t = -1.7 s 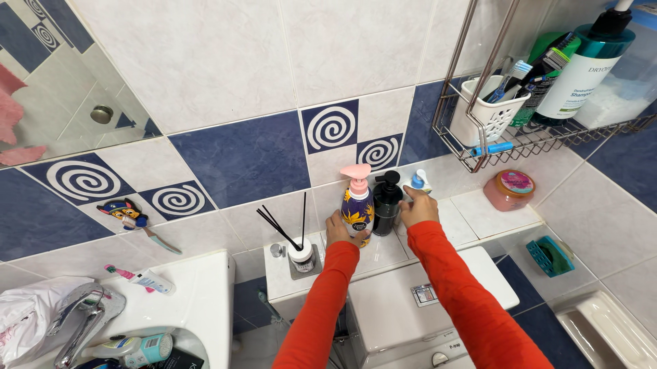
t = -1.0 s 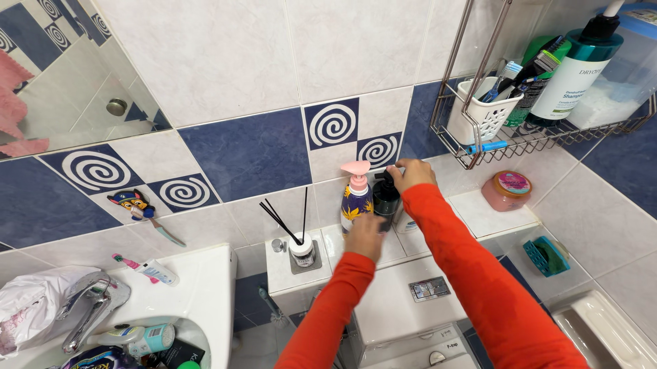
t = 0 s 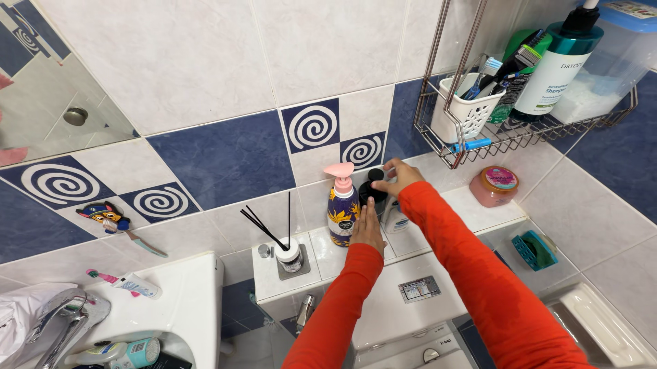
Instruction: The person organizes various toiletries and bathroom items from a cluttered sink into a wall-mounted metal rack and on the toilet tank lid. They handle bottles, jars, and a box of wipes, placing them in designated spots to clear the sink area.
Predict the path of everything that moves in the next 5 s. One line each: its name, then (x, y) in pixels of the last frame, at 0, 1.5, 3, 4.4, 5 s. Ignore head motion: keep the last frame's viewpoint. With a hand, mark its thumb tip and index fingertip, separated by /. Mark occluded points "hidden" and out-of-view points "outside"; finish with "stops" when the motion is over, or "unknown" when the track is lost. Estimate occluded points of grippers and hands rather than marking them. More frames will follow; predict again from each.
black pump bottle: (372, 196) (376, 213) stops
left hand: (384, 241)/(373, 206) (354, 215)/(323, 194) (346, 249)/(325, 222) outside outside
right hand: (375, 184)/(384, 169) (324, 174)/(328, 168) (368, 254)/(370, 230) outside outside

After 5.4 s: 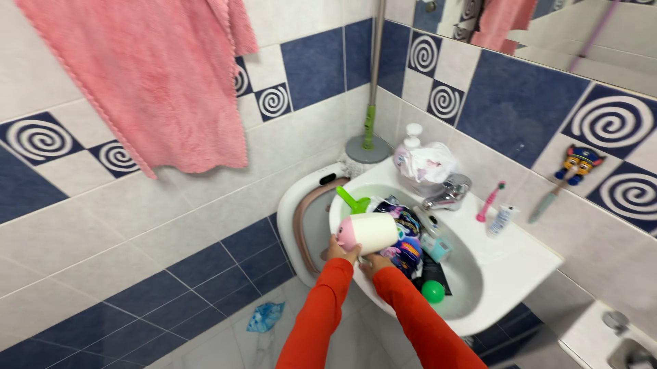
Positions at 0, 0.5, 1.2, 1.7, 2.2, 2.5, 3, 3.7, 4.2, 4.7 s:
pink and cream rinse cup: (368, 233) (375, 220) outside outside hidden hidden outside outside stops
left hand: (361, 244)/(332, 231) (356, 232)/(340, 220) outside/(641, 303) outside outside outside outside outside outside outside
right hand: (360, 265)/(363, 256) (378, 249)/(381, 246) outside outside unknown

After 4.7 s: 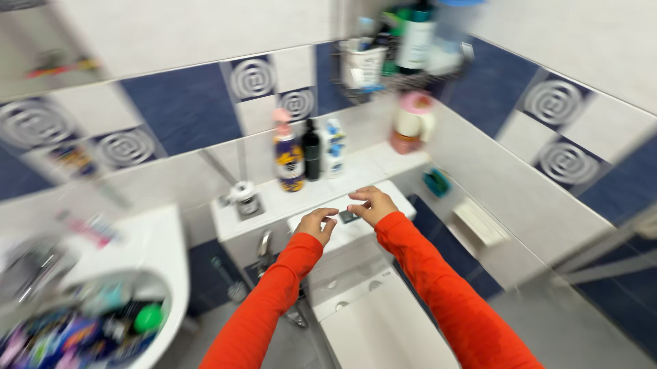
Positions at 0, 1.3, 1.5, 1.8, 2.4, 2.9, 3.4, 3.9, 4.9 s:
dark purple sanitary pad pack: (64, 340) (38, 336) (27, 343) (17, 345) (17, 343) outside (88, 246) (242, 176) (360, 159)
left hand: (334, 222)/(337, 213) (63, 326)/(38, 341) (70, 323)/(42, 346) (58, 339)/(29, 363) (47, 338)/(29, 368) (33, 343)/(30, 361) (95, 268)/(68, 265) (218, 186)/(218, 183) (321, 137)/(314, 144)
right hand: (349, 209)/(350, 196) (112, 313)/(97, 297) (92, 332)/(61, 311) (67, 352)/(38, 315) (56, 327)/(53, 324) (50, 335)/(41, 332) (130, 257)/(127, 211) (250, 165)/(251, 135) (397, 115)/(391, 118)

